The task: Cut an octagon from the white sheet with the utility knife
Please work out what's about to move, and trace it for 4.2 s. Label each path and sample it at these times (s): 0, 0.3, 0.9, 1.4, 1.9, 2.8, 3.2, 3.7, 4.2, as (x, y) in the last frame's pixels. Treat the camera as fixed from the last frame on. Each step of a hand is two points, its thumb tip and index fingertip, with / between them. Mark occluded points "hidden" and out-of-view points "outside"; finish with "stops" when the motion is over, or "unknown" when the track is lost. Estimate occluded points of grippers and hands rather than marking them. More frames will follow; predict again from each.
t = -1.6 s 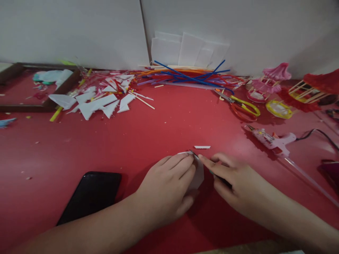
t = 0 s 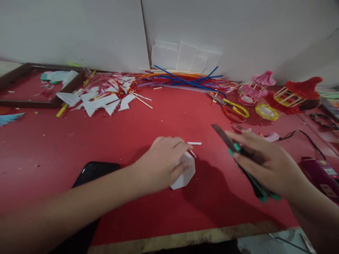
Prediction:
green and black utility knife: (248, 162) (227, 143) (228, 144) (228, 143) (228, 143) (221, 171) (219, 181) (218, 183) (215, 184)
long white offcut strip: (195, 143) (195, 143) (194, 140) (176, 128) (143, 103) stops
thin white offcut strip: (193, 153) (193, 153) (195, 151) (175, 130) (141, 106) stops
left hand: (189, 161)/(191, 150) (193, 148)/(201, 143) (194, 148)/(201, 146) (174, 126)/(175, 131) (150, 100)/(147, 92) (190, 192)/(189, 166) (190, 189)/(191, 166) (190, 187)/(191, 164) (182, 190)/(192, 166)
right hand: (233, 154)/(221, 134) (219, 127)/(216, 113) (220, 128)/(215, 116) (220, 128)/(215, 116) (220, 127)/(216, 114) (214, 169)/(198, 150) (214, 180)/(194, 161) (214, 182)/(193, 162) (213, 186)/(191, 173)

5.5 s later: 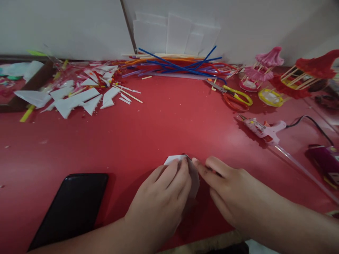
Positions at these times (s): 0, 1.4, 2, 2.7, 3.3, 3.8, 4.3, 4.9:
white octagon sheet: (180, 179) (173, 176) (174, 173) stops
green and black utility knife: (218, 181) (238, 197) (233, 190) (219, 184) (220, 185) (217, 184) (220, 185) (218, 189)
left hand: (183, 191)/(192, 167) (187, 199)/(192, 177) (180, 193)/(191, 171) (176, 187)/(187, 163) (174, 187)/(188, 164) (168, 190)/(188, 163) (172, 188)/(189, 163) (176, 187)/(188, 164)
right hand: (216, 187)/(189, 166) (233, 193)/(212, 169) (227, 185)/(207, 163) (211, 174)/(190, 165) (211, 173)/(187, 160) (210, 175)/(182, 167) (210, 175)/(186, 167) (209, 177)/(188, 161)

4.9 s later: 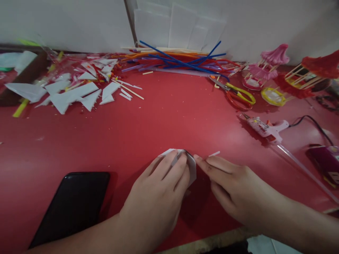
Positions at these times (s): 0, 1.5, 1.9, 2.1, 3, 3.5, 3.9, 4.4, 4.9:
green and black utility knife: (222, 188) (223, 190) (228, 194) (232, 199) (230, 183) (232, 170) (226, 179) (226, 190) (226, 192)
thin white offcut strip: hidden hidden hidden hidden (201, 143) (210, 138) stops
left hand: (178, 186)/(191, 162) (179, 186)/(190, 162) (184, 184)/(191, 161) (186, 185)/(191, 162) (192, 205)/(197, 190) (191, 193)/(194, 175) (194, 197)/(192, 187) (186, 191)/(194, 169) (185, 192)/(195, 168)
right hand: (212, 176)/(190, 160) (214, 178)/(188, 162) (219, 183)/(194, 165) (224, 187)/(197, 168) (212, 159)/(202, 139) (221, 159)/(206, 139) (219, 176)/(199, 156) (219, 186)/(196, 163) (220, 186)/(195, 165)

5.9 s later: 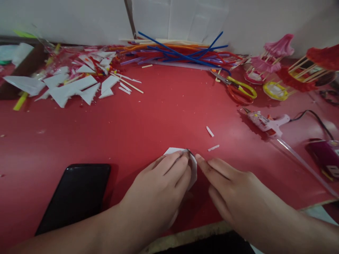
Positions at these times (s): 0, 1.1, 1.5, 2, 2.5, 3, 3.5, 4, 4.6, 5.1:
white octagon sheet: (178, 170) (179, 170) (178, 170) (172, 164) (174, 165) (177, 167) stops
green and black utility knife: (219, 189) (225, 196) (239, 213) (232, 194) (233, 190) (222, 179) (222, 181) (223, 185) (223, 187) (224, 189)
left hand: (176, 188)/(195, 163) (187, 189)/(195, 163) (190, 188)/(195, 163) (184, 181)/(185, 163) (179, 180)/(189, 162) (188, 180)/(191, 160) (188, 184)/(193, 159) (174, 183)/(191, 160) (183, 181)/(193, 160) (185, 181)/(193, 160)
right hand: (218, 190)/(189, 176) (220, 190)/(189, 174) (236, 205)/(209, 177) (219, 167)/(211, 144) (221, 170)/(210, 149) (216, 176)/(197, 155) (216, 175)/(194, 158) (214, 176)/(188, 165) (217, 179)/(190, 163) (218, 181)/(191, 162)

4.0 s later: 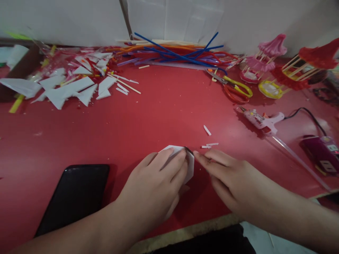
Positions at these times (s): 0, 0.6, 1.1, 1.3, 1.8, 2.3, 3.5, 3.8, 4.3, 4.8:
white octagon sheet: (175, 167) (175, 167) (176, 166) (176, 166) (176, 166) (180, 161) (218, 99) (224, 93) (222, 94) (190, 126)
green and black utility knife: (220, 182) (220, 183) (222, 186) (224, 187) (234, 203) (248, 158) (247, 121) (250, 119) (245, 120) (227, 141)
thin white offcut strip: (207, 130) (207, 130) (207, 130) (207, 130) (207, 130) (207, 130) (191, 108) (191, 108) hidden hidden
left hand: (172, 182)/(189, 158) (181, 180)/(190, 158) (183, 179)/(191, 159) (183, 179)/(190, 159) (186, 179)/(191, 157) (184, 173)/(187, 149) (181, 131)/(183, 110) (166, 113)/(163, 89) (164, 93)/(159, 77) (195, 135)/(186, 121)
right hand: (212, 173)/(186, 163) (214, 176)/(188, 161) (216, 179)/(189, 161) (219, 182)/(195, 162) (228, 194)/(203, 171) (231, 150)/(228, 135) (233, 105)/(243, 103) (236, 102)/(248, 101) (233, 103)/(243, 102) (208, 131)/(212, 126)

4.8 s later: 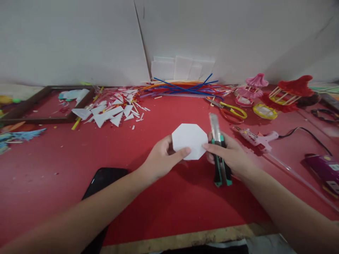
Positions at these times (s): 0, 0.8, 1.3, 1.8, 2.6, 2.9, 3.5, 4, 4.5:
white octagon sheet: (190, 142) (187, 141) (190, 132) (190, 141) (191, 134) (190, 134) (186, 139) (183, 141) (187, 141)
green and black utility knife: (220, 155) (217, 161) (217, 156) (219, 156) (221, 154) (220, 155) (215, 164) stops
left hand: (192, 147)/(187, 138) (176, 137)/(174, 127) (179, 141)/(175, 134) (176, 140)/(177, 131) (175, 139)/(175, 130) (173, 137)/(173, 126) (186, 153)/(172, 120) (182, 151)/(167, 125) (181, 145)/(175, 125)
right hand: (203, 146)/(209, 142) (202, 149)/(205, 146) (204, 141)/(208, 141) (205, 140)/(208, 140) (208, 136)/(211, 141) (208, 138)/(209, 140) (198, 155)/(203, 154) (200, 150)/(201, 149) (198, 150)/(202, 156)

